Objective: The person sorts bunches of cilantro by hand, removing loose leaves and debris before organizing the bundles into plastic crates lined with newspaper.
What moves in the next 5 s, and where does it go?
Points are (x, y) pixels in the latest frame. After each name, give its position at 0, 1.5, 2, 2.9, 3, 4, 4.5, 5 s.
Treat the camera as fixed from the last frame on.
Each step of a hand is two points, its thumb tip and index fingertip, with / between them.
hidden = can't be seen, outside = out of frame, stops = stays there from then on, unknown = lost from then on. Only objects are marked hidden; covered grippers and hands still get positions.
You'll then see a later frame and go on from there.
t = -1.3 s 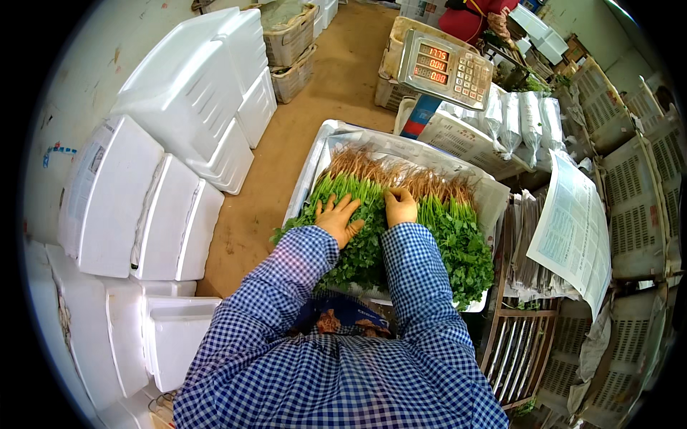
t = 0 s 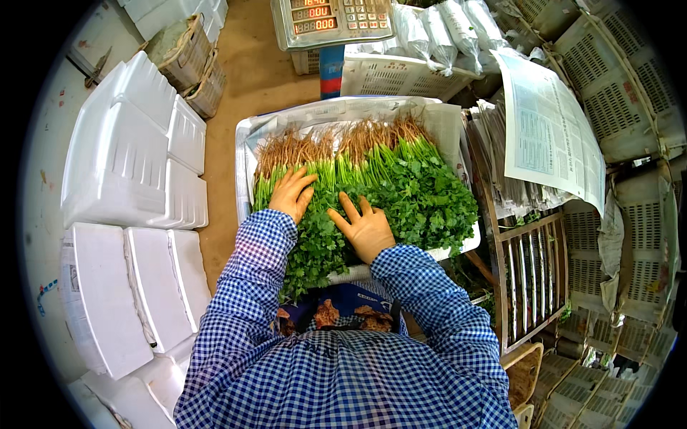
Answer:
bunch of cilantro with roots: (333, 198) (325, 200) (337, 205) (333, 198) (331, 194) (345, 196) (347, 192) (349, 190)
left hand: (311, 186)/(312, 174) (312, 253)/(323, 226) (336, 222)/(338, 192) (338, 225)/(339, 197) (345, 227)/(344, 199) (334, 224)/(338, 196) (329, 220)/(334, 190) (370, 241)/(371, 196)
right hand: (357, 226)/(330, 207) (378, 229)/(348, 205) (370, 260)/(355, 245) (388, 225)/(388, 193) (343, 187)/(341, 157) (385, 185)/(398, 163) (386, 182)/(395, 162) (397, 225)/(390, 181)

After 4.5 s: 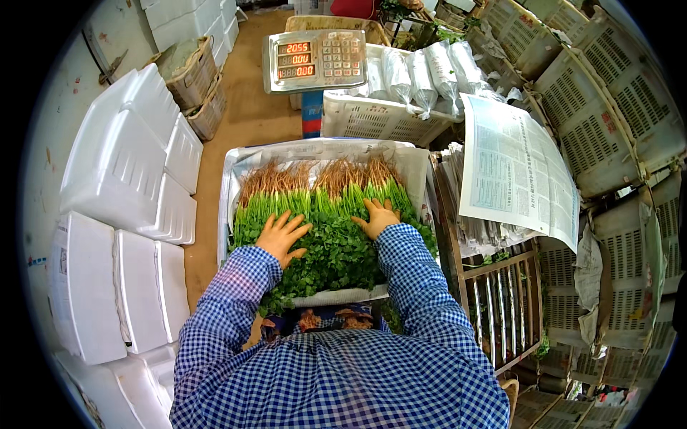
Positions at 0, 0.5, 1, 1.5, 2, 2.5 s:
bunch of cilantro with roots: (320, 225) (319, 223) (311, 225) (310, 226) (290, 231) (288, 231)
left hand: (301, 249)/(307, 223) (335, 271)/(338, 231) (330, 261)/(336, 236) (335, 267)/(342, 244) (345, 268)/(347, 243) (300, 246)/(283, 225)
right hand: (356, 219)/(367, 201) (360, 259)/(356, 218) (354, 266)/(345, 228) (361, 262)/(356, 234) (300, 207)/(298, 187) (284, 187)/(301, 172)

